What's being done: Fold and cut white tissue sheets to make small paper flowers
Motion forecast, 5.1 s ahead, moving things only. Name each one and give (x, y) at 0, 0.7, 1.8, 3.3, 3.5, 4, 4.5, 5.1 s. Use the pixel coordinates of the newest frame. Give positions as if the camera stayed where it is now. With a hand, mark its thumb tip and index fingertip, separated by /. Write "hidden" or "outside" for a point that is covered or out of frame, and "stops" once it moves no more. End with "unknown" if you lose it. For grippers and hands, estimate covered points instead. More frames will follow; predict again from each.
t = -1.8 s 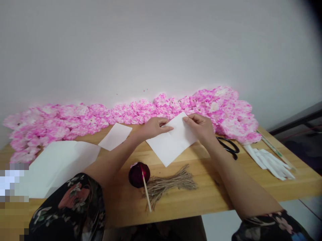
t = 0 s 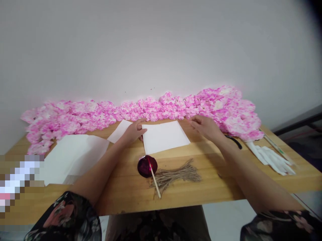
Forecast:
left hand: (147, 130)/(147, 120) (145, 135)/(144, 125) (145, 138)/(148, 128) (144, 137)/(146, 125) (144, 136)/(145, 125) (146, 137)/(146, 123) (144, 135)/(145, 122) (138, 128)/(142, 126)
right hand: (188, 123)/(188, 125) (186, 141)/(187, 142) (190, 134)/(189, 136) (188, 136)/(188, 138) (187, 136)/(188, 138) (182, 137)/(179, 135) (181, 137)/(179, 134) (164, 128)/(160, 127)

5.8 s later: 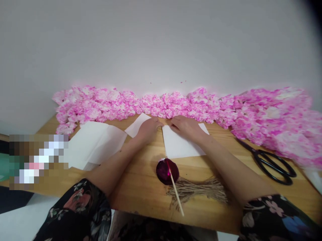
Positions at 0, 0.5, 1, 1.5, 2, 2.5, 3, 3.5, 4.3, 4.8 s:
white tissue sheet: (183, 143) (183, 143) (183, 143) (183, 143) (188, 140) (188, 140) (190, 139) (192, 143) stops
left hand: (157, 127)/(164, 126) (156, 127)/(164, 126) (157, 127)/(164, 127) (166, 133)/(171, 135) (171, 140)/(171, 138) (170, 140)/(172, 136) (196, 125)/(195, 123) (198, 126)/(196, 128) (197, 123)/(196, 129) (199, 123)/(196, 130)
right hand: (173, 125)/(173, 127) (172, 125)/(172, 127) (173, 124)/(174, 127) (174, 124)/(175, 126) (206, 138)/(204, 137) (202, 129)/(205, 131) (205, 126)/(205, 121) (209, 122)/(208, 121) stops

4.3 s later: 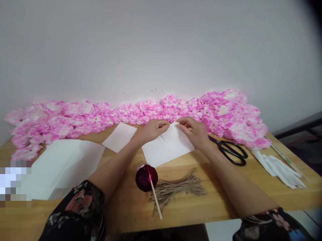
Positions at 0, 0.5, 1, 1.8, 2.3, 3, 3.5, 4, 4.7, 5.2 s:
white tissue sheet: (168, 145) (168, 144) (168, 144) (164, 135) (163, 134) (168, 139) (169, 139) (172, 126) (171, 135) (174, 122)
left hand: (169, 126)/(169, 131) (170, 126)/(169, 132) (169, 129)/(168, 130) (159, 131)/(158, 123) (156, 131)/(156, 127) (156, 130)/(158, 133) (164, 128)/(166, 118) (159, 126)/(156, 121) (152, 125)/(152, 117) (152, 116)/(168, 124)
right hand: (178, 125)/(176, 123) (178, 124)/(177, 124) (177, 125)/(177, 118) (171, 135)/(170, 136) (173, 132)/(169, 126) (172, 133)/(168, 126) (173, 130)/(173, 133) (180, 122)/(179, 124) (178, 130)/(178, 131) (178, 120)/(176, 119)

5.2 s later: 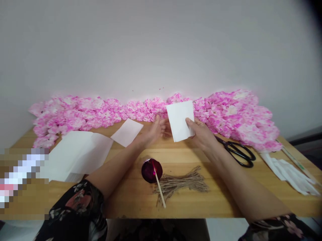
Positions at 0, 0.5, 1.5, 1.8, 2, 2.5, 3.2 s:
white tissue sheet: (181, 120) (177, 124) (133, 111) (143, 111) (143, 110) (139, 110) (140, 111)
black scissors: (233, 149) (233, 149) (231, 152) (238, 149) (207, 142) (172, 141) (164, 146)
left hand: (159, 113)/(175, 122) (169, 124)/(171, 124) (138, 103)/(143, 103) (147, 104)/(150, 106) (149, 108)/(147, 110) (146, 113)/(143, 112) (147, 111)/(144, 114)
right hand: (185, 118)/(182, 118) (181, 121)/(179, 122) (234, 157)/(227, 147) (225, 152)/(225, 144) (198, 140)/(195, 134) (171, 138)/(160, 137) (160, 144)/(152, 143)

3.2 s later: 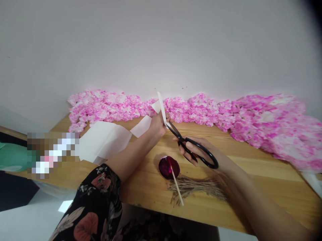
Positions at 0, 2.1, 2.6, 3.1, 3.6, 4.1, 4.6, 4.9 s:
black scissors: (190, 145) (192, 143) (192, 143) (193, 143) (197, 142) (199, 141) (196, 143) (196, 144)
left hand: (168, 109)/(165, 112) (163, 106)/(164, 109) (160, 106)/(162, 107) unknown
right hand: (184, 143)/(172, 141) (186, 140)/(175, 138) (186, 140)/(175, 138) (186, 140)/(174, 138) (188, 138)/(176, 137) (189, 139)/(176, 137) (188, 141)/(174, 139) (187, 142)/(174, 139)

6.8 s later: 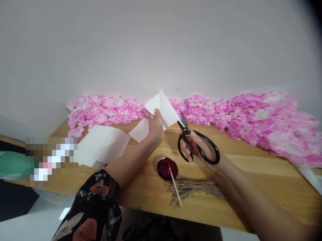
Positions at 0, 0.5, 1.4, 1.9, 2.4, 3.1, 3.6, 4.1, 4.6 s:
white tissue sheet: (162, 108) (162, 108) (164, 106) (162, 107) (162, 107) (162, 107) (169, 109) stops
black scissors: (192, 139) (195, 139) (194, 139) (196, 138) (196, 139) (195, 139) (197, 137) (200, 135) (201, 137)
left hand: (158, 108)/(159, 107) (158, 109)/(159, 106) (160, 108)/(163, 107) (158, 108)/(161, 106) (159, 107)/(161, 106) (159, 108)/(161, 105) (164, 108)/(167, 107) stops
right hand: (190, 131)/(177, 134) (191, 129)/(181, 134) (195, 131)/(179, 136) (198, 130)/(182, 136) (197, 130)/(181, 135) (196, 131)/(180, 135) (198, 127)/(183, 132) (202, 123)/(187, 130) (199, 125)/(187, 132)

